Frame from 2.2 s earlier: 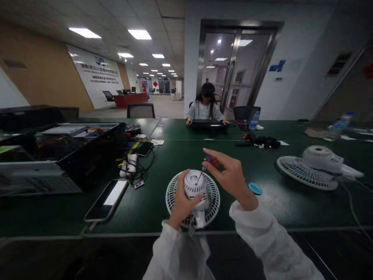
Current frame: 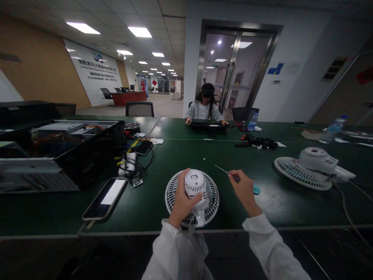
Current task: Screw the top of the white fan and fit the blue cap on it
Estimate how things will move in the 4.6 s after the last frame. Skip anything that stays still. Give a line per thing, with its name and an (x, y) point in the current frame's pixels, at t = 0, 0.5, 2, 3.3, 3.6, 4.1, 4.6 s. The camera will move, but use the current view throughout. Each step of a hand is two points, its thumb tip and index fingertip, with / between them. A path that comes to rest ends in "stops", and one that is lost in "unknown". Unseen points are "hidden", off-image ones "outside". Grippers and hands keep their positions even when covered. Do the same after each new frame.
small purple-handled screwdriver: (230, 174) (226, 190) stops
round blue cap: (256, 190) (251, 186) (188, 179) (187, 182) (185, 183) (187, 183) (181, 189)
right hand: (228, 174)/(229, 175) (255, 187)/(249, 184) (196, 178)/(191, 181) (194, 180)/(190, 182) (195, 180)/(189, 181) (194, 177)/(191, 172) (195, 175)/(187, 175)

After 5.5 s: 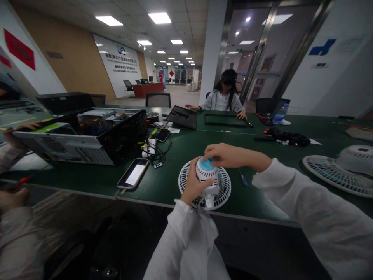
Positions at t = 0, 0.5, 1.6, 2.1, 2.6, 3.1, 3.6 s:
right hand: (212, 163)/(202, 162) (202, 162)/(208, 160) (204, 158)/(202, 155) (207, 166)/(205, 164) (212, 164)/(203, 161) (206, 159)/(208, 160) (202, 159)/(210, 160)

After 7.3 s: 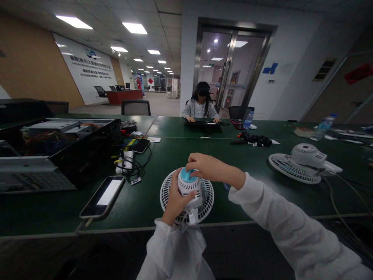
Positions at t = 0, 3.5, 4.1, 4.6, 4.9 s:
round blue cap: (188, 175) (244, 173) stops
left hand: (195, 189)/(183, 170) (169, 175)/(163, 167) (191, 183)/(183, 165) stops
right hand: (191, 175)/(187, 173) (247, 170)/(252, 171) (208, 172)/(208, 166) (202, 168)/(205, 171) (202, 171)/(205, 173)

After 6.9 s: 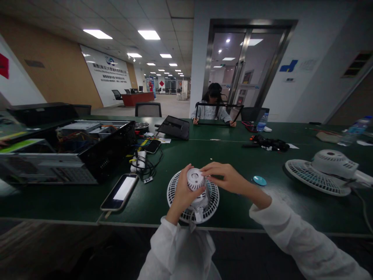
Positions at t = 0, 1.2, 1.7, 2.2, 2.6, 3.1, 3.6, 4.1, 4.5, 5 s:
small purple-handled screwdriver: hidden (208, 164) (207, 163) (204, 162) (194, 166) (197, 164) (198, 162) (199, 164) (201, 163) (202, 166)
right hand: (209, 176)/(203, 177) (210, 159)/(210, 151) (210, 157)/(208, 149) (205, 158)/(198, 148) (192, 163)/(181, 154) (194, 157)/(187, 150) (197, 156)/(190, 145) (199, 156)/(191, 148) stops

